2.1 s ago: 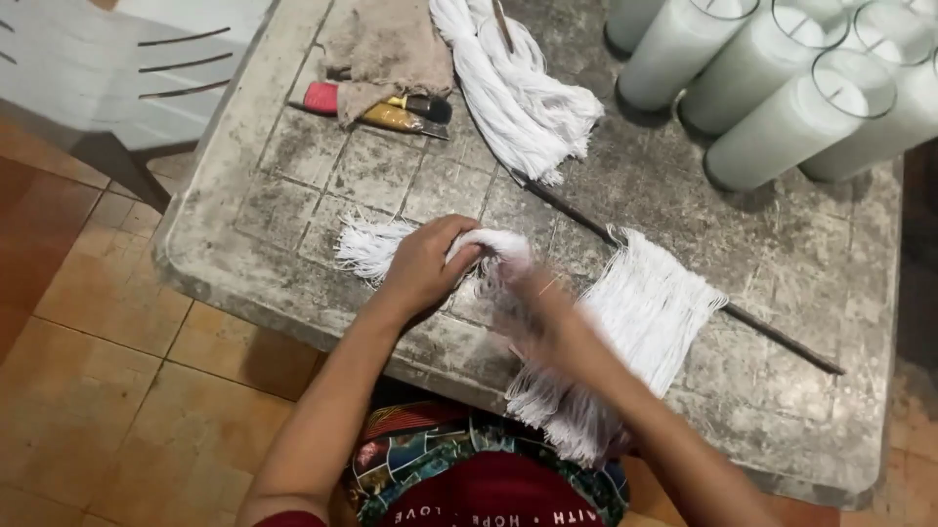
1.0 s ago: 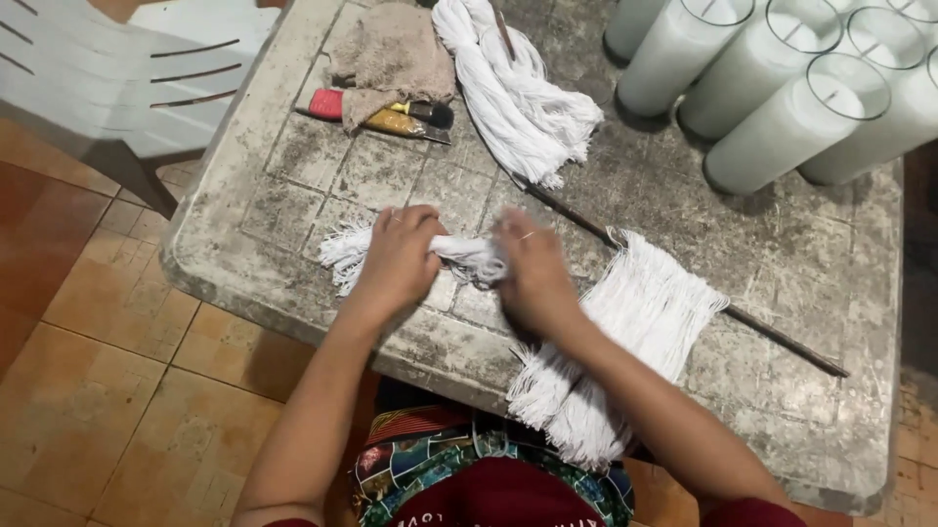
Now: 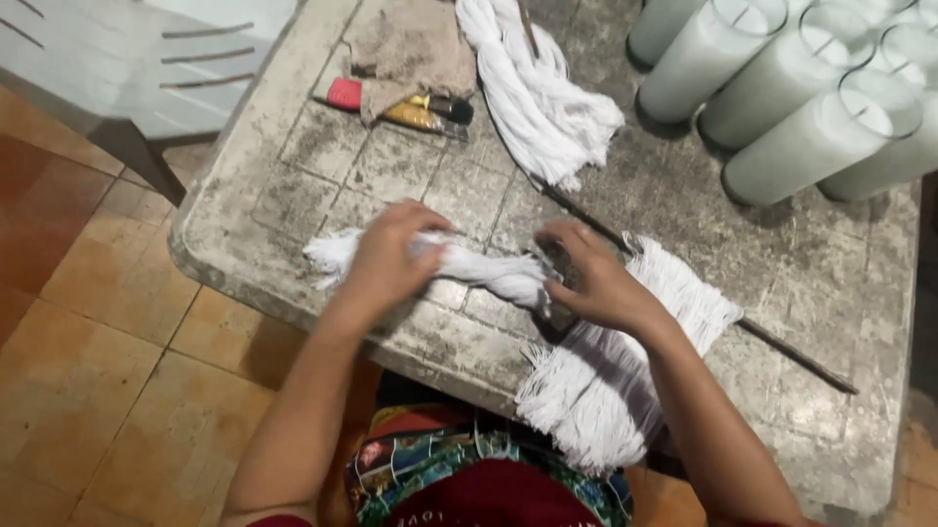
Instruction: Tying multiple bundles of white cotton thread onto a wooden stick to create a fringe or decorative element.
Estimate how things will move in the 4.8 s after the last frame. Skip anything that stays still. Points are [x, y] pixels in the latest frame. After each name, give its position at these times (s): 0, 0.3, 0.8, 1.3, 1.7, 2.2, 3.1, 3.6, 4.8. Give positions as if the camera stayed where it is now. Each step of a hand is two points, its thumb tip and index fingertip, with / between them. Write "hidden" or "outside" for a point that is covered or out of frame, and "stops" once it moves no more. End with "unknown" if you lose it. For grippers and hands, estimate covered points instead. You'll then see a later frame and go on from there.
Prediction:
twisted bundle of white thread: [432, 261] [430, 259] [425, 253] [421, 247] stops
single white thread strand: hidden hidden hidden hidden [551, 237] [555, 239] [578, 257] [635, 246] [663, 279]
left hand: [444, 259]/[448, 230] [456, 277]/[464, 259] [513, 286]/[523, 250] [545, 225]/[547, 218] [543, 233]/[544, 224] [548, 238]/[542, 232] [525, 265]/[528, 251] [593, 242]/[622, 209] [681, 261]/[702, 259]
right hand: [545, 292]/[534, 235] [534, 297]/[529, 271] [576, 277]/[566, 253] [555, 243]/[556, 235] [558, 242]/[561, 238] [560, 234]/[558, 231] [600, 267]/[606, 256] [671, 290]/[670, 275] [668, 282]/[684, 252]

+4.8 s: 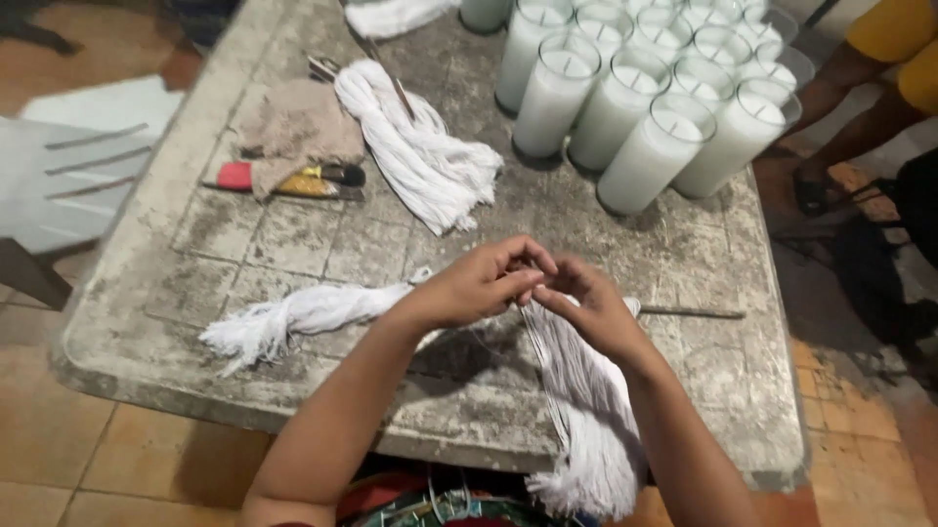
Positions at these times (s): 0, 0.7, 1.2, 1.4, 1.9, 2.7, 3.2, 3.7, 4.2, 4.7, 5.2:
single white thread strand: [531, 293] [513, 268] [539, 248] [552, 260] [566, 260] [526, 277] [523, 277] [541, 276] stops
left hand: [534, 273]/[551, 268] [530, 252]/[532, 271] [537, 289]/[532, 291] [536, 288]/[532, 290] [524, 290]/[517, 289] [542, 274]/[535, 252] [529, 263]/[524, 256] [540, 287]/[538, 285] [551, 279]/[547, 275] [540, 266]/[542, 268] [548, 274]/[551, 275]
right hand: [539, 295]/[549, 266] [513, 287]/[508, 296] [550, 261]/[542, 258] [575, 246]/[564, 242] [610, 235]/[606, 239] [531, 275]/[533, 278] [522, 277]/[516, 277] [546, 261]/[534, 258] [550, 258]/[532, 252] [568, 249]/[532, 250] [558, 254]/[539, 244]

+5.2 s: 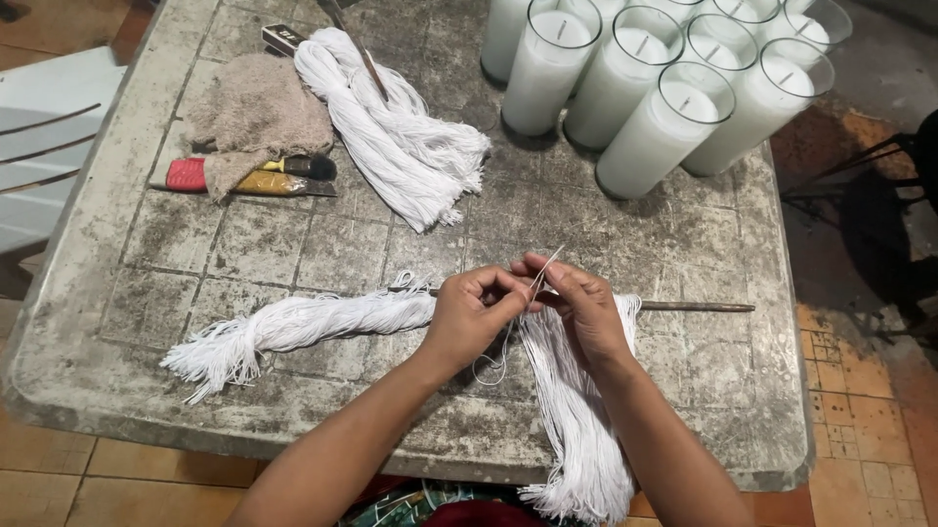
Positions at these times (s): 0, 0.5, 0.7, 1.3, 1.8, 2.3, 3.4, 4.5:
single white thread strand: [532, 291] [533, 291] [534, 290] [533, 291] [538, 286] [551, 246] [524, 299] [536, 293]
left hand: [538, 296]/[541, 296] [534, 309]/[533, 305] [537, 310]/[531, 308] [535, 308]/[530, 309] [529, 310]/[529, 305] [457, 246]/[459, 229] [548, 312]/[550, 308] [535, 300]/[516, 254]
right hand: [551, 268]/[529, 253] [547, 268]/[531, 257] [550, 264]/[535, 260] [544, 266]/[534, 258] [560, 260]/[550, 255] [733, 230]/[722, 223] [531, 314]/[537, 303] [554, 278]/[548, 279]

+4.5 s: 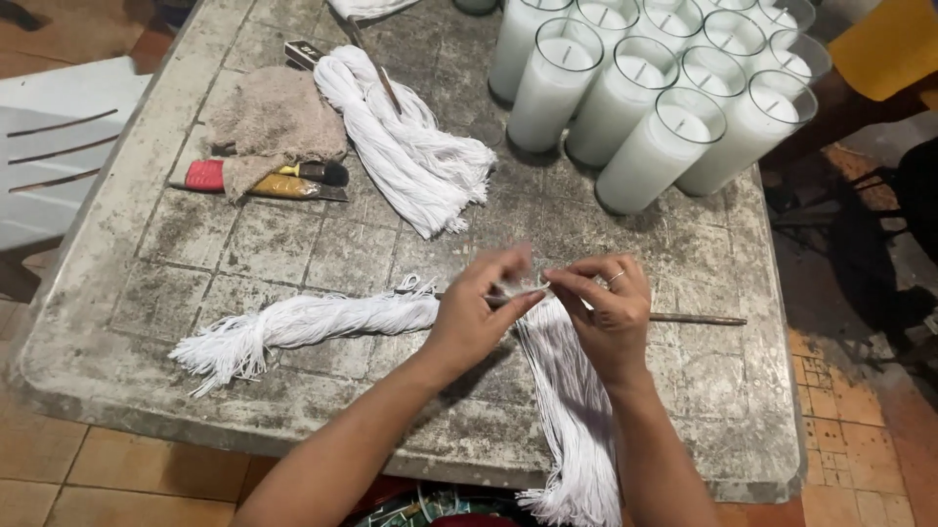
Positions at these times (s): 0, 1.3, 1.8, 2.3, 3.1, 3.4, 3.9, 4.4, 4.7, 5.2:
single white thread strand: [539, 288] [544, 282] [527, 322] [509, 315] [542, 286] [533, 287] [529, 292] [534, 288] [535, 286] [521, 291]
left hand: [539, 294]/[522, 253] [534, 292]/[537, 291] [565, 340]/[563, 345] [533, 300]/[533, 290] [551, 337]/[545, 320] [535, 295]/[530, 292] [527, 280]/[536, 273] [523, 287]/[527, 282] [533, 291]/[529, 291] [512, 269]/[508, 258]
right hand: [556, 276]/[552, 275] [559, 276]/[559, 278] [545, 342]/[551, 331] [531, 305]/[537, 297] [545, 280]/[551, 275] [523, 293]/[531, 286] [536, 287]/[536, 290] [538, 274]/[532, 285] [547, 272]/[540, 282] [544, 279]/[538, 286]

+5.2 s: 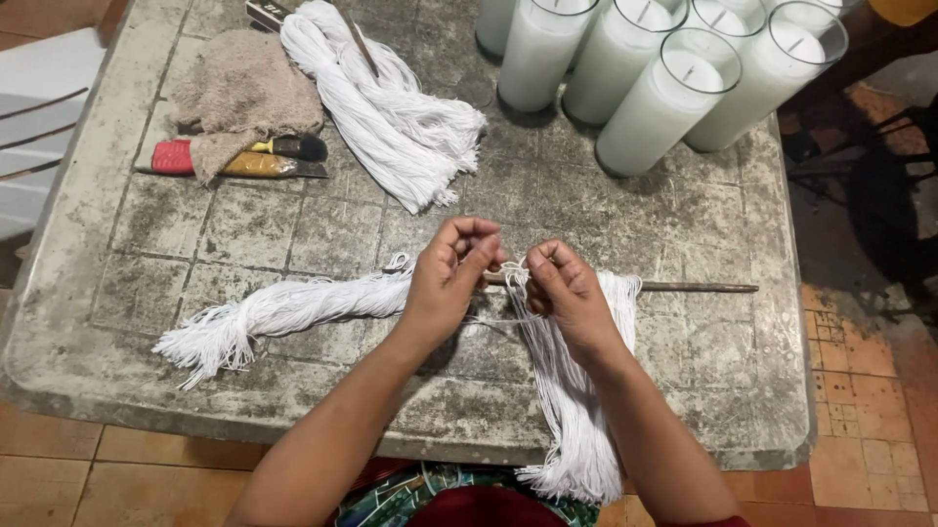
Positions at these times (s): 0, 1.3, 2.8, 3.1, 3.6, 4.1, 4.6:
single white thread strand: [511, 271] [507, 267] [499, 289] [492, 300] [557, 278] [514, 276] [498, 274]
left hand: [499, 248]/[496, 235] [491, 258]/[489, 262] [501, 298]/[490, 291] [501, 268]/[498, 256] [502, 321]/[492, 344] [402, 321]/[405, 292] [375, 328]/[395, 268]
right hand: [537, 256]/[530, 263] [530, 267]/[519, 271] [501, 297]/[504, 291] [499, 302]/[510, 314] [645, 229]/[599, 190] [475, 305]/[472, 273] [460, 301]/[461, 273]

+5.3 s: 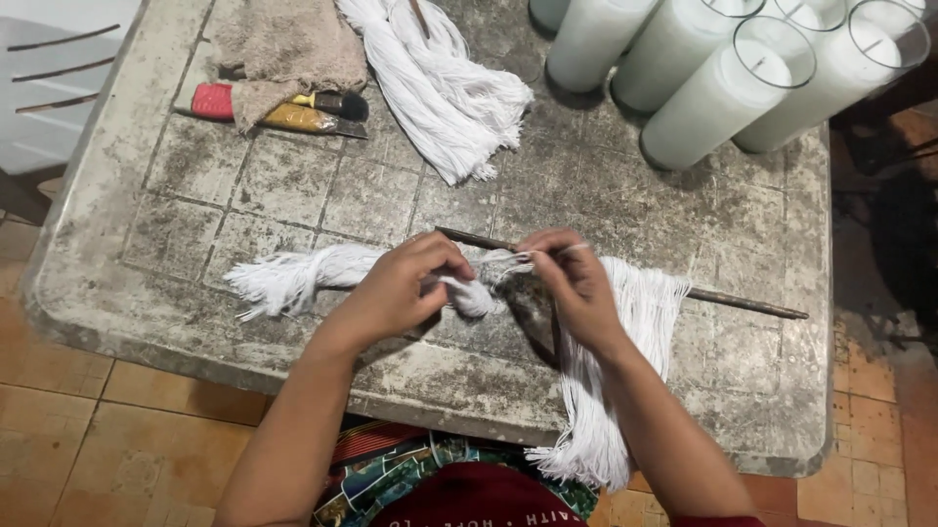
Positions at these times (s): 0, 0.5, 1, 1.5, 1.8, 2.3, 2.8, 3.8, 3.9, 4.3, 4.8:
twisted bundle of white thread: [355, 269] [313, 267] [316, 259] stops
single white thread strand: [510, 259] [599, 348] [612, 259] [675, 274] [579, 278] [502, 296] [486, 306] [502, 286] [510, 287] [561, 262] [554, 257]
left hand: [442, 296]/[468, 278] [400, 243]/[422, 239] [538, 313]/[565, 279] [432, 265]/[425, 230] [529, 317]/[547, 264] [438, 298]/[440, 290] [461, 306]/[452, 309] [484, 301]/[472, 297] [505, 294]/[490, 288] [555, 247]/[566, 240] [551, 240]/[561, 237]
right hand: [534, 261]/[529, 257] [871, 487]/[870, 500] [690, 224]/[688, 232] [628, 266]/[637, 266] [640, 253]/[642, 246] [563, 254]/[564, 242] [505, 321]/[512, 311] [515, 296]/[500, 275] [508, 303]/[504, 283] [543, 271]/[542, 267] [533, 270]/[535, 263]

